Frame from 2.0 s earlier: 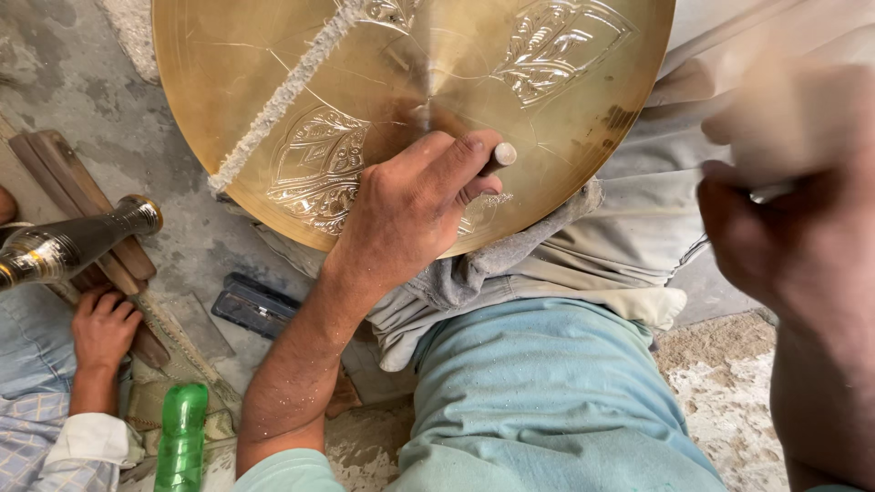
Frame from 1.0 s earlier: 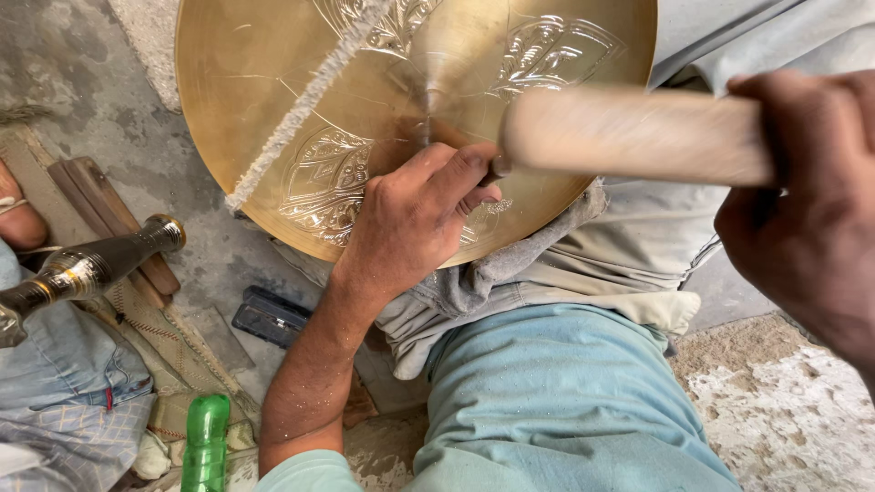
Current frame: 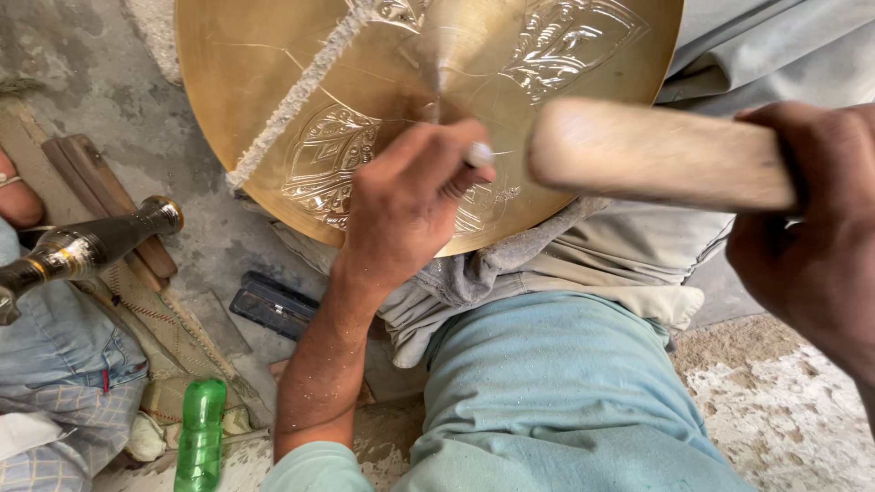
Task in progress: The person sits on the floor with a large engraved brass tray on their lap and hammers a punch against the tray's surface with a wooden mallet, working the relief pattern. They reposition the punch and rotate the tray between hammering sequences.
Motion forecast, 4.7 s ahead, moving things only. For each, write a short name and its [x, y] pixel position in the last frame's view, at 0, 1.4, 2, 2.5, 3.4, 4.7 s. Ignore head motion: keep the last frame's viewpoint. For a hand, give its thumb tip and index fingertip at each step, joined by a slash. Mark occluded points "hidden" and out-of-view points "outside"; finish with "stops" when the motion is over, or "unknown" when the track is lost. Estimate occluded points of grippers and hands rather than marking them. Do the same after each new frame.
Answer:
small metal punch: [474, 157] [486, 150] [485, 148] [381, 225] [456, 146] [470, 150]
wooden stick mallet: [677, 157] [805, 39] [716, 56] [764, 60] [780, 84] [602, 50]
left hand: [497, 165]/[481, 139] [502, 169]/[485, 126] [501, 165]/[487, 127] [414, 215]/[388, 209] [488, 154]/[466, 143] [507, 151]/[479, 149]
right hand: [758, 183]/[769, 105] [757, 80]/[744, 37] [765, 98]/[753, 41] [765, 101]/[812, 39] [708, 108]/[759, 80] [620, 46]/[605, 2]

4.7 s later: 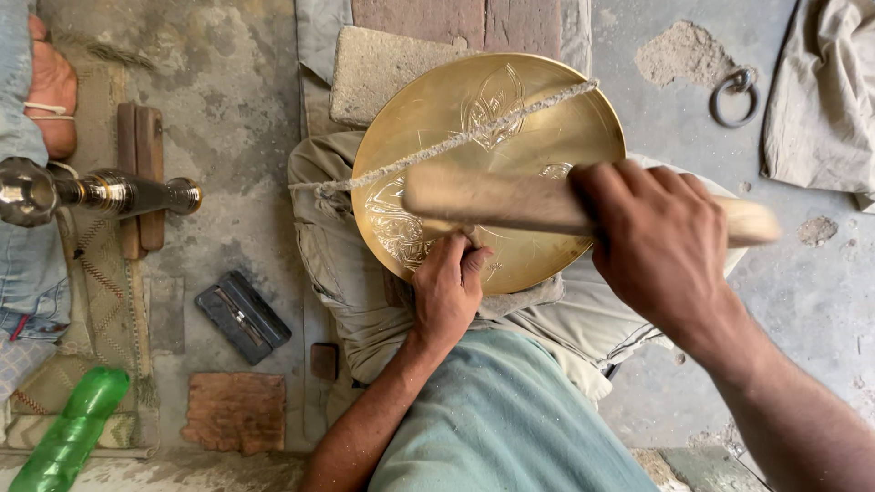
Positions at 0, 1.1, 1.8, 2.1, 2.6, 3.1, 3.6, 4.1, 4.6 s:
small metal punch: [468, 241] [477, 240] [476, 239] [480, 240] [484, 243] [472, 241] [477, 249] [480, 250] [485, 252]
wooden stick mallet: [574, 208] [548, 177] [528, 200] [564, 165] [566, 172] [609, 213] [666, 184] [633, 173] [632, 176]
left hand: [494, 250]/[474, 242] [494, 254]/[478, 240] [495, 256]/[483, 239] [494, 257]/[483, 237] [496, 260]/[485, 238] [490, 257]/[478, 224] [492, 260]/[484, 242] stops
right hand: [584, 209]/[581, 183] [583, 225]/[601, 172] [581, 238]/[578, 188] [564, 232]/[593, 182] [578, 231]/[593, 184] [629, 273]/[648, 204] [643, 257]/[676, 208] [631, 237]/[627, 163] [636, 243]/[652, 167]

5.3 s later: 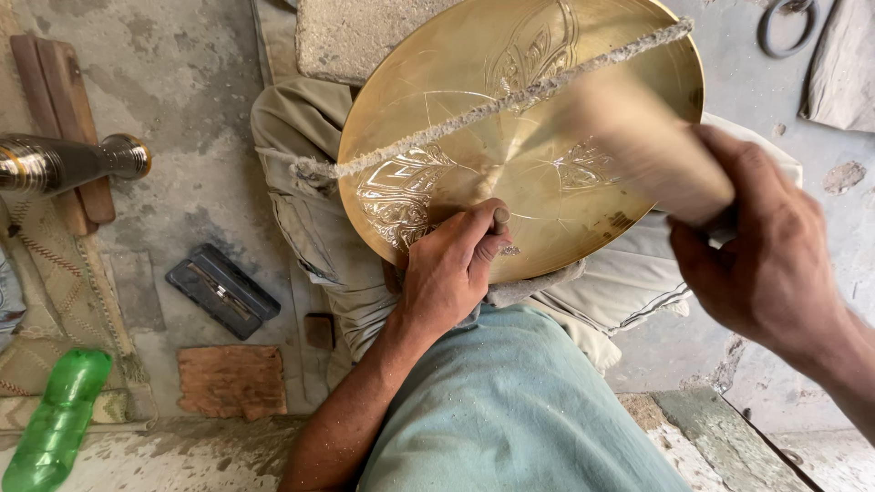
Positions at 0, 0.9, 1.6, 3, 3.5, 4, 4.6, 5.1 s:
small metal punch: [499, 220] [502, 220] [501, 219] [505, 219] [459, 219] [503, 228] [497, 231] [496, 222]
wooden stick mallet: [654, 150] [646, 181] [643, 164] [700, 134] [646, 217] [650, 207] [608, 215] [629, 174]
left hand: [507, 237]/[500, 206] [506, 238]/[500, 208] [509, 238]/[501, 206] [510, 244]/[504, 206] [481, 236]/[473, 213] [509, 253]/[503, 218] [506, 249]/[498, 217] [502, 251]/[494, 216]
right hand: [677, 213]/[692, 133] [711, 217]/[674, 143] [700, 224]/[684, 141] [689, 216]/[736, 140] [711, 260]/[704, 183] [742, 246]/[725, 174] [693, 241]/[659, 181] [683, 232]/[684, 156]

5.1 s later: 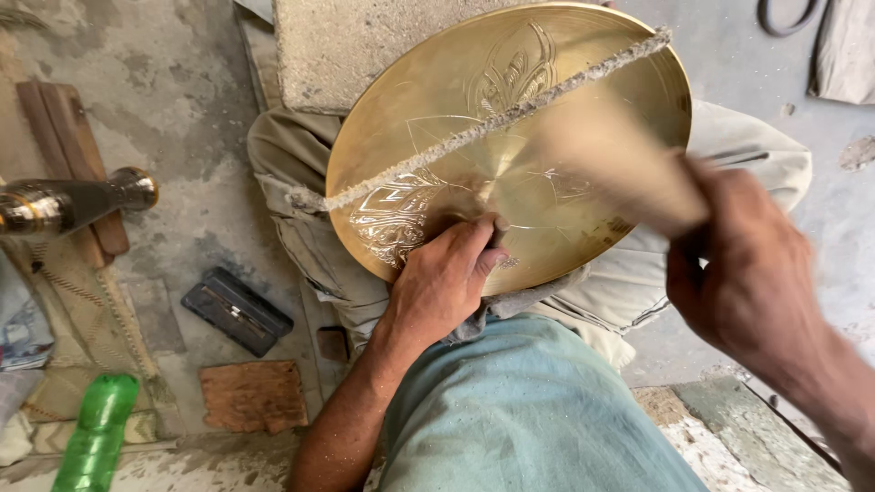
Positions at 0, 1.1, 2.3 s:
wooden stick mallet: [629, 171] [604, 212] [626, 189]
right hand: [689, 227]/[685, 150] [691, 236]/[656, 177] [672, 246]/[664, 165]

